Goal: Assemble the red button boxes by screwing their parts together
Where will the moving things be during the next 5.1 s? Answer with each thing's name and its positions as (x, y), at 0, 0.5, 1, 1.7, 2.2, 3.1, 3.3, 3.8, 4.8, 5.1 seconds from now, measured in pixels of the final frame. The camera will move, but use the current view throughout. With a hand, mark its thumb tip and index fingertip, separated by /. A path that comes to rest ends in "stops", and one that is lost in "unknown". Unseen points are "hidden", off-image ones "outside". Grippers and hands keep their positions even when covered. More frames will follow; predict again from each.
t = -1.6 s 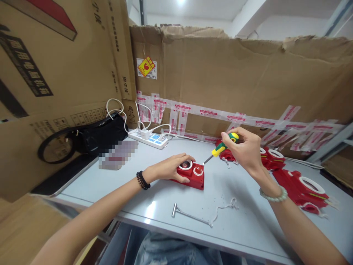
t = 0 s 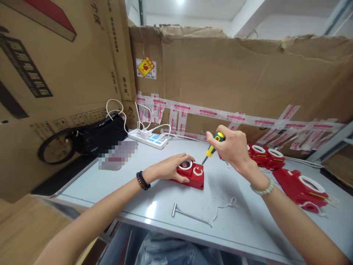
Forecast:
left hand: (189, 182)/(195, 163) (188, 182)/(195, 163) (188, 182)/(196, 163) (213, 149)/(209, 146) (213, 149)/(207, 147) (214, 150)/(209, 148) (214, 150)/(209, 149) (216, 150)/(211, 147) (220, 153)/(211, 148) (197, 176)/(202, 154)
right hand: (208, 133)/(217, 140) (207, 133)/(205, 138) (202, 135)/(213, 140) (209, 135)/(209, 134) (205, 136)/(212, 138) (204, 135)/(213, 135) (206, 135)/(209, 135) (208, 135)/(212, 137) (206, 139)/(213, 139) (207, 137)/(210, 138)

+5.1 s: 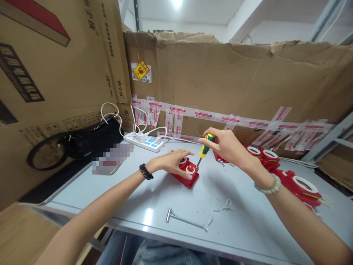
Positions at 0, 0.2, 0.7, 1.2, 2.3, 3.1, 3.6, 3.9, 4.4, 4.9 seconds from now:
green and yellow screwdriver: (204, 151) (204, 151) (202, 149) (200, 152) (198, 180) (193, 177) (210, 159) (209, 159) (210, 159) (207, 161)
left hand: (191, 179)/(196, 157) (184, 177)/(191, 159) (188, 180)/(189, 161) (191, 181)/(188, 162) (179, 173)/(182, 166) (182, 175)/(185, 162) (187, 183)/(192, 162) stops
right hand: (200, 139)/(204, 140) (205, 144)/(197, 137) (200, 131)/(209, 137) (199, 145)/(193, 142) (202, 160)/(206, 169) (196, 158)/(201, 166) (214, 143)/(217, 149) (213, 143)/(218, 150) (213, 143)/(217, 150) (209, 146)/(212, 151)

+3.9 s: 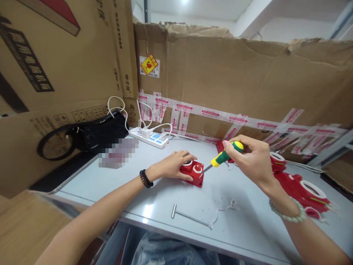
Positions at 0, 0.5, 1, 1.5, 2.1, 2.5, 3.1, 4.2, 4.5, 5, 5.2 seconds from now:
green and yellow screwdriver: (220, 159) (220, 159) (217, 160) (217, 161) (215, 161) (207, 160) (209, 158) stops
left hand: (194, 181)/(198, 160) (194, 181)/(198, 161) (194, 181)/(198, 160) (193, 181)/(198, 160) (194, 181)/(198, 160) (201, 181)/(203, 159) (216, 165)/(211, 159) (220, 165)/(210, 161) (213, 163)/(213, 160) (210, 163)/(211, 160) (213, 164)/(204, 159)
right hand: (225, 143)/(228, 150) (224, 143)/(228, 150) (220, 145)/(223, 150) (221, 144)/(224, 151) (220, 145)/(225, 154) (203, 139)/(215, 149) (206, 148)/(216, 151) (207, 147)/(215, 148) (209, 148)/(210, 144) (209, 149)/(213, 146) (206, 148)/(216, 149)

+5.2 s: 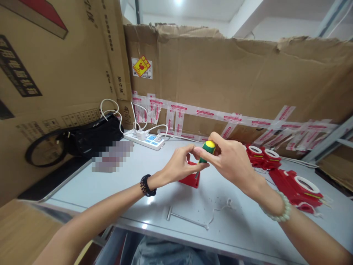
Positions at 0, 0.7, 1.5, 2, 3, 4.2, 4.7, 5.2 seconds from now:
green and yellow screwdriver: (203, 158) (204, 158) (203, 158) (200, 157) (203, 158) (218, 149) (250, 169) (247, 186)
red button box with white rings: (188, 175) (188, 175) (188, 175) (188, 175) (195, 169) (195, 170) (188, 172) (182, 172)
left hand: (206, 164)/(198, 159) (208, 163)/(204, 163) (208, 162)/(207, 159) (207, 163)/(200, 162) (198, 182)/(196, 154) (199, 180)/(195, 152) (192, 172)/(198, 157) (198, 175)/(202, 159)
right hand: (198, 148)/(209, 149) (205, 150)/(200, 142) (204, 149)/(204, 147) (196, 146)/(201, 146) (202, 140)/(210, 145) (222, 131)/(227, 142) (250, 151)/(254, 158) (246, 166)/(247, 173)

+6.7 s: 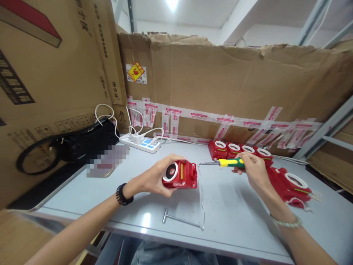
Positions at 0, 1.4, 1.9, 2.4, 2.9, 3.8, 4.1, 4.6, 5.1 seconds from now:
green and yellow screwdriver: (227, 163) (224, 168) (224, 167) (224, 165) (222, 165) (233, 167) (231, 171) (229, 171) (231, 174)
red button box with white rings: (180, 174) (177, 172) (176, 174) (173, 171) (173, 172) (173, 169) stops
thin white string: (201, 196) (200, 200) (199, 200) (202, 197) (200, 196) (197, 199) (193, 203) stops
left hand: (173, 190)/(186, 161) (172, 185)/(179, 156) (172, 185)/(178, 158) (175, 181)/(175, 152) (176, 181)/(173, 148) (195, 169)/(193, 170) (196, 179)/(195, 180) (195, 178)/(194, 180) (191, 175)/(187, 183)
right hand: (239, 155)/(239, 159) (233, 159)/(232, 163) (233, 159)/(233, 163) (235, 158)/(234, 162) (231, 157)/(230, 163) (245, 154)/(243, 159) (249, 157)/(246, 162) (247, 157)/(244, 163) (253, 162)/(249, 166)

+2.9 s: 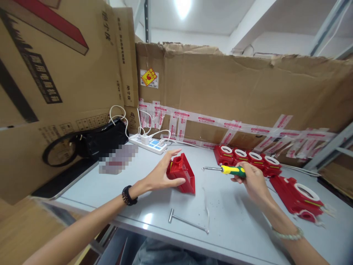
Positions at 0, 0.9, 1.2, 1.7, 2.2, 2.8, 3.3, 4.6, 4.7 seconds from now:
green and yellow screwdriver: (229, 170) (240, 172) (239, 176) (236, 177) (238, 180) (242, 178) (244, 171) stops
red button box with white rings: (181, 174) (181, 171) (181, 171) (181, 171) (181, 171) (181, 171) (182, 174) (195, 181) (195, 182)
thin white string: (206, 200) (204, 202) (200, 205) (199, 206) (200, 206) (202, 204) (206, 200) (207, 204) (208, 204)
left hand: (183, 182)/(182, 151) (204, 172)/(201, 173) (204, 181)/(203, 183) (202, 180)/(202, 183) (198, 178)/(194, 186) (205, 185)/(204, 175) (182, 184)/(179, 154) (194, 193)/(199, 165) (195, 195)/(200, 166)
right hand: (238, 163)/(237, 168) (253, 161)/(251, 166) (258, 164)/(254, 169) (255, 164)/(252, 169) (262, 169)/(257, 173) (268, 169)/(262, 171) (267, 164)/(263, 168) (268, 167)/(262, 170) (268, 167)/(262, 170)

